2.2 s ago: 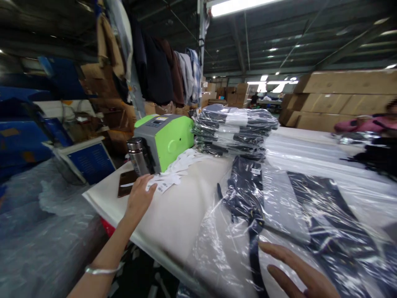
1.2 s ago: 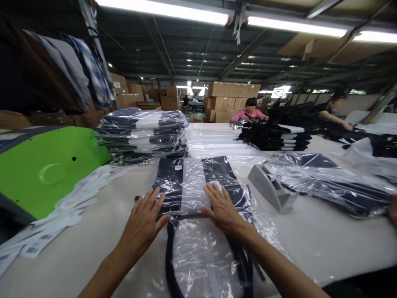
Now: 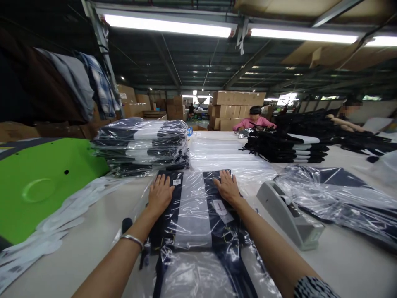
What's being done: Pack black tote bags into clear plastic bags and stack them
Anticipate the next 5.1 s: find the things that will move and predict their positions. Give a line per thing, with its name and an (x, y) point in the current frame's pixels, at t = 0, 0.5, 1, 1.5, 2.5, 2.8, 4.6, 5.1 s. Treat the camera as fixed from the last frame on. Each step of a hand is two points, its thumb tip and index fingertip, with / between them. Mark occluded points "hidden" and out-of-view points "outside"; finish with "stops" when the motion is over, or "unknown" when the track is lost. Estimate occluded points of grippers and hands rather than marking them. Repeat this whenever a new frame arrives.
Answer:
black tote bag in clear plastic bag: (194, 240) (193, 231) (193, 222) (193, 223) (195, 246) (195, 250) (210, 250) (206, 222)
left hand: (172, 187)/(169, 178) (173, 181)/(166, 175) (171, 182)/(164, 176) (171, 182)/(165, 176) (140, 213)/(130, 212) (141, 223)/(141, 230) (264, 236)/(255, 234) (250, 219)/(241, 218)
right hand: (216, 179)/(221, 172) (222, 176)/(227, 172) (222, 176)/(226, 172) (222, 176)/(226, 171) (218, 215)/(217, 205) (215, 215)/(216, 202) unknown

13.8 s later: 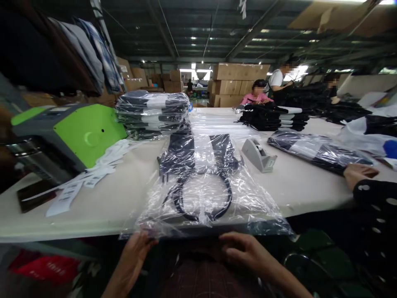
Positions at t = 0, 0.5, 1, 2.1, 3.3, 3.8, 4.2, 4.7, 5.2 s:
black tote bag in clear plastic bag: (202, 178) (202, 179) (201, 178) (202, 175) (199, 172) (203, 172) (202, 173) (203, 172) (201, 169)
left hand: (149, 230)/(151, 227) (188, 226)/(189, 231) (199, 231)/(200, 248) (190, 227)/(198, 223) (182, 217)/(186, 209) (152, 255)/(131, 242) (132, 218)/(136, 223) (136, 214)/(140, 222) unknown
right hand: (228, 254)/(221, 243) (211, 239)/(209, 235) (222, 216)/(220, 223) (204, 218)/(199, 212) (198, 165)/(194, 159) unknown

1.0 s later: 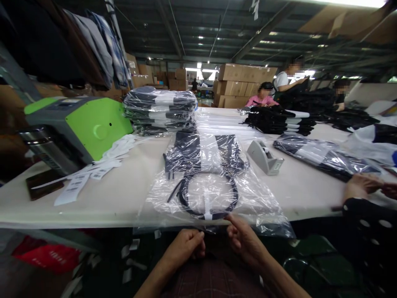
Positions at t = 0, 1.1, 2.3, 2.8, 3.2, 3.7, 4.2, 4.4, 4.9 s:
black tote bag in clear plastic bag: (208, 176) (209, 174) (205, 171) (208, 170) (207, 171) (208, 171) (207, 168) (210, 171) (209, 173)
left hand: (205, 229)/(204, 246) (197, 224)/(204, 221) (187, 214)/(191, 206) (156, 249)/(137, 235) (139, 212)/(141, 217) (142, 208)/(145, 216) unknown
right hand: (229, 215)/(225, 222) (209, 216)/(205, 210) (203, 164)/(200, 157) unknown

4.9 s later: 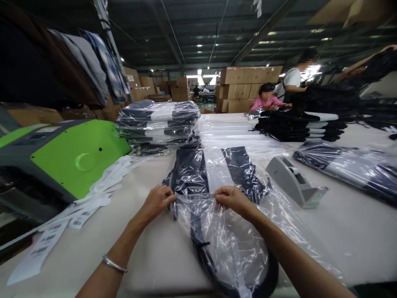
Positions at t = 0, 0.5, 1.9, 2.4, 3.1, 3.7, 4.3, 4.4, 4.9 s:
left hand: (176, 196)/(172, 200) (199, 192)/(198, 192) (205, 192)/(200, 196) (205, 192)/(200, 196) (204, 193)/(201, 195) (202, 195)/(200, 195) (203, 195)/(199, 195) (203, 195)/(199, 195) (176, 191)/(164, 180)
right hand: (215, 198)/(214, 199) (216, 191)/(210, 189) (311, 173)/(317, 176) (339, 196)/(345, 197) (286, 193)/(287, 191) (215, 194)/(218, 190) (212, 173)/(216, 162) (205, 176)/(209, 164) unknown

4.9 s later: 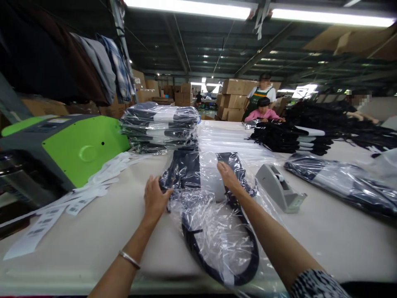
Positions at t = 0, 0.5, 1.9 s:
black tote bag in clear plastic bag: (210, 201) (211, 202) (204, 207)
left hand: (170, 188)/(160, 177) (173, 183)/(166, 174) (176, 169)/(179, 157)

